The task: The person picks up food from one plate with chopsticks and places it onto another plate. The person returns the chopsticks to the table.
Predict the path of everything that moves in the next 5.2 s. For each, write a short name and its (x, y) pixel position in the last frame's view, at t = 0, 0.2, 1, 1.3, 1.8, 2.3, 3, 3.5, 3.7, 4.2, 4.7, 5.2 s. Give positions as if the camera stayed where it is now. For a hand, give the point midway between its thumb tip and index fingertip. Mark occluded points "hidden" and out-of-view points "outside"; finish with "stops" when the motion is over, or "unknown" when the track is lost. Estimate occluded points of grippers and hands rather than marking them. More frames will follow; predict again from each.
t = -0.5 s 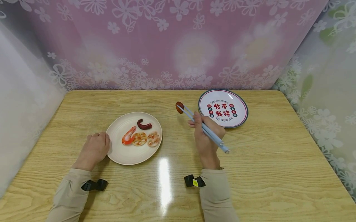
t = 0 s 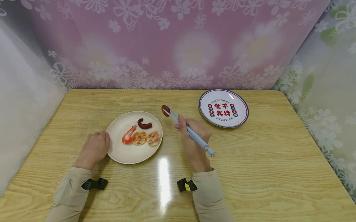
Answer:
round brown mushroom: (166, 110) (157, 113) (130, 132) (123, 140) (122, 150) (124, 153) (129, 154) stops
pair of light blue chopsticks: (189, 131) (179, 134) (151, 155) (143, 161) (138, 165) (138, 164) (143, 163) (143, 162) (151, 159) (185, 140) (183, 145) (182, 142)
right hand: (182, 120) (171, 125) (142, 148) (135, 155) (130, 162) (129, 165) (134, 164) (134, 163) (143, 159) (184, 135) (185, 139) (186, 139)

